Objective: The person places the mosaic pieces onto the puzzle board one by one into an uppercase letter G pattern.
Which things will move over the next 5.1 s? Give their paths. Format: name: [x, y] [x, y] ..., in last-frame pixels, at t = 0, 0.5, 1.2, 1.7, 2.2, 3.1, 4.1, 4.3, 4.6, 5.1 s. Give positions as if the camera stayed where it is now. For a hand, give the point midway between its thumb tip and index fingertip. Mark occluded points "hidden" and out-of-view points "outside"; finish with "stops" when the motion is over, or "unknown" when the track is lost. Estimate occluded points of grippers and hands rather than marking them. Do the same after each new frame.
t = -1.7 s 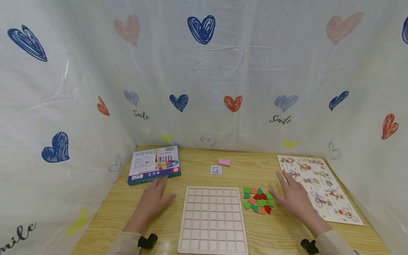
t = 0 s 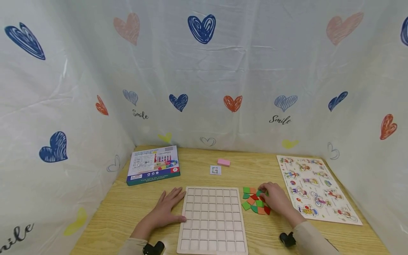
dark green quarter-circle tile: [259, 193] [259, 193] [257, 192] [249, 194] [232, 195] [204, 198] [197, 199] [198, 199] [201, 194] [201, 194]
right hand: [259, 195] [260, 196] [257, 193] [249, 193] [231, 195] [203, 198] [196, 202] [195, 202] [198, 199] [214, 196]

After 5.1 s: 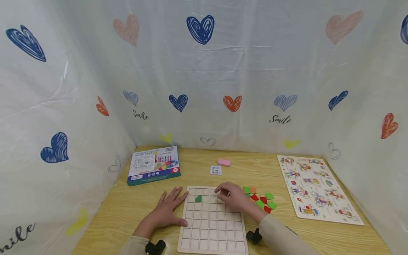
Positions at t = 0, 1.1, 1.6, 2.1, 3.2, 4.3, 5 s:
wooden grid puzzle board: [213, 218] [214, 213] [215, 210] stops
light green square tile: [247, 190] [247, 190] [246, 190] [248, 189] [230, 189] [208, 190] [208, 191]
left hand: [186, 209] [188, 204] [188, 201] [189, 200] unknown
right hand: [214, 196] [246, 190] [246, 191] [248, 191] [229, 189] [206, 191] [208, 192]

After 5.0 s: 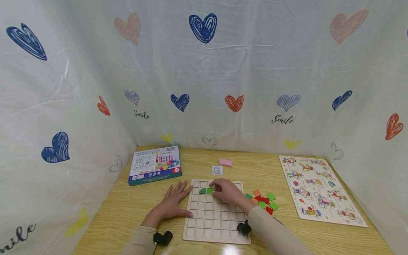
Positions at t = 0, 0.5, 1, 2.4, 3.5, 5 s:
orange square tile: [257, 193] [257, 193] hidden [252, 190] [219, 192] [217, 191]
right hand: [209, 192] [222, 191] [247, 190] [253, 190] [218, 191] [233, 190]

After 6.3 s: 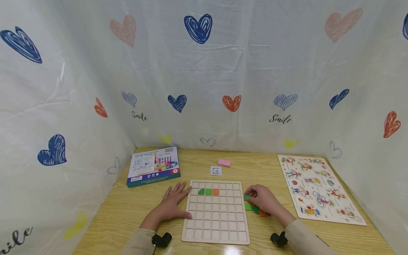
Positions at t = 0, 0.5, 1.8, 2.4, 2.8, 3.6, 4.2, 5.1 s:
dark green quarter-circle tile: [247, 197] [247, 198] [228, 191] [222, 192] stops
right hand: [245, 200] [246, 200] [226, 191] [220, 193] [219, 195] [221, 194] [248, 192] [271, 199]

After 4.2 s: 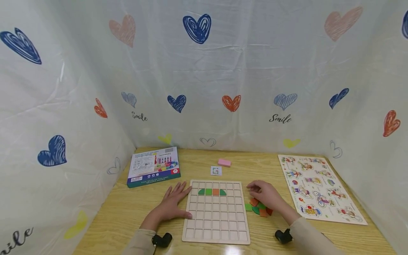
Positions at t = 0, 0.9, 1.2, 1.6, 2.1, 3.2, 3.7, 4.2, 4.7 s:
light green square tile: [271, 197] [271, 197] [270, 195] [265, 192] [243, 194] [201, 197] stops
right hand: [248, 192] [271, 199] [271, 197] [266, 192] [243, 194] [200, 198] [199, 201] [199, 201] [218, 202]

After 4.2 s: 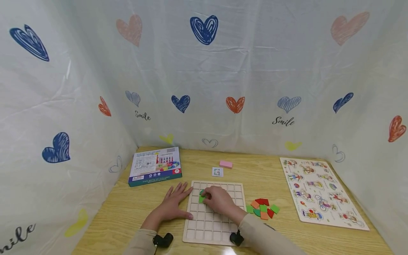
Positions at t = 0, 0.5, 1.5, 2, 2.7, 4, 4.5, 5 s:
orange square tile: [256, 205] [256, 205] [255, 204] [242, 198] [206, 206] [202, 207] stops
right hand: [200, 201] [220, 203] [254, 206] [239, 199] [204, 207] [226, 206] [248, 210] [249, 206]

